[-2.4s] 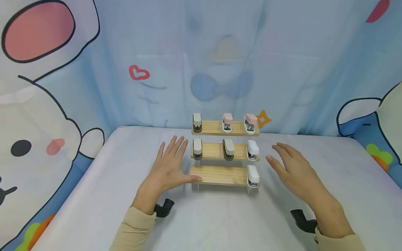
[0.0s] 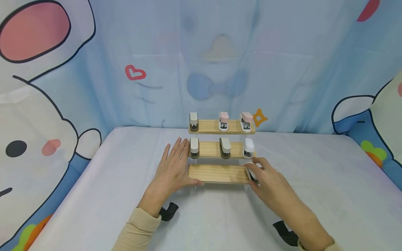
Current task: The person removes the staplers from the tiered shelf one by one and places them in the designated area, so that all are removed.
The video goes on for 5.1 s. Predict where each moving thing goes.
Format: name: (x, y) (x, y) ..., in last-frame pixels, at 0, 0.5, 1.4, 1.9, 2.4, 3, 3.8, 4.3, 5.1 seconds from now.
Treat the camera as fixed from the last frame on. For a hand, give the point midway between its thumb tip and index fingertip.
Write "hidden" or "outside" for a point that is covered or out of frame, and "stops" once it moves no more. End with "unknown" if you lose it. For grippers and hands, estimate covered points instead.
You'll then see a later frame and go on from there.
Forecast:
white mini stapler: (254, 173) (263, 171) (274, 159) (273, 158) (273, 159) (271, 160) stops
right hand: (256, 173) (266, 170) (277, 158) (278, 157) (278, 159) (277, 161) (277, 157) (277, 146) (254, 145)

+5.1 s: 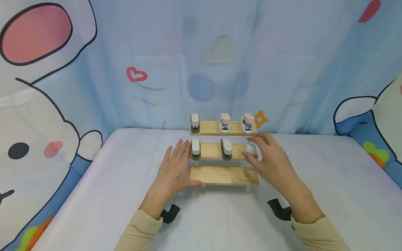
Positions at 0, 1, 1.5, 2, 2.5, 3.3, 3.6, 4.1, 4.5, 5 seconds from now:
white mini stapler: (251, 149) (252, 151) (255, 151) (266, 149) (277, 148) (290, 149) (291, 151) (290, 154) (290, 158) (290, 161)
right hand: (256, 146) (256, 149) (259, 148) (268, 147) (280, 146) (291, 148) (293, 150) (295, 154) (295, 157) (296, 160)

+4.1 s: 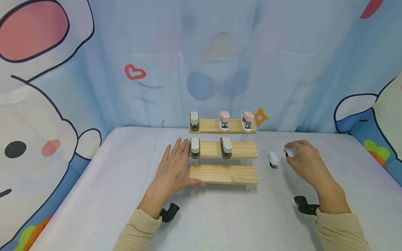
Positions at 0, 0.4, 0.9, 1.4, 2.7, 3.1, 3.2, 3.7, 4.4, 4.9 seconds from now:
white mini stapler: (290, 152) (290, 156) (290, 159) (290, 160) hidden hidden hidden (292, 161) stops
right hand: (295, 153) (295, 156) (296, 159) (295, 159) (275, 148) (266, 148) (262, 148) (247, 146) (232, 146) (232, 148)

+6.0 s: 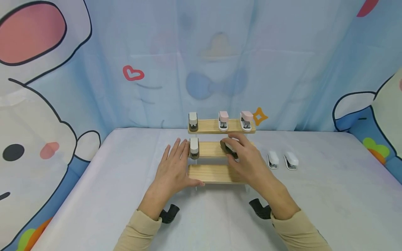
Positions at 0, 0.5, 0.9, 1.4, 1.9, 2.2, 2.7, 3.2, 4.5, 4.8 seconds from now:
cream and olive stapler: (229, 149) (232, 148) (238, 148) (247, 148) (257, 146) (264, 146) (272, 144) (281, 143) (300, 146) (303, 147)
right hand: (236, 147) (238, 146) (244, 147) (252, 146) (261, 145) (268, 145) (277, 143) (285, 141) (304, 145) (306, 146)

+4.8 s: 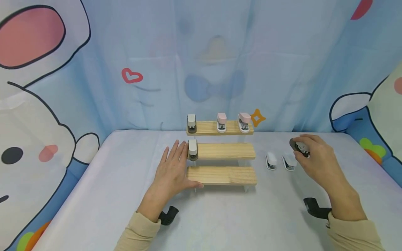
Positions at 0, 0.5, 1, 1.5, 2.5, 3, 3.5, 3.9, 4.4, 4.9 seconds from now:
cream and olive stapler: (300, 147) (305, 148) (307, 152) (306, 156) (304, 161) stops
right hand: (303, 147) (309, 149) (312, 153) (312, 157) (312, 161) (306, 150) (295, 146) (286, 143) (265, 146) (243, 149)

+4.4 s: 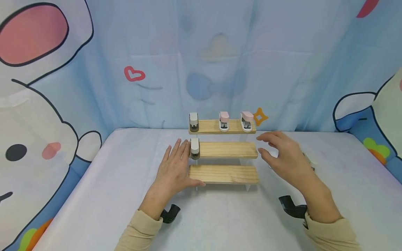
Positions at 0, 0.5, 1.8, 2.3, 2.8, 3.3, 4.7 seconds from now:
cream and olive stapler: (195, 149) (195, 149) (195, 147) (197, 150) (203, 149) (215, 150) (246, 150)
right hand: (268, 145) (246, 148) (202, 149) (205, 149) (212, 149) (223, 150) (253, 151)

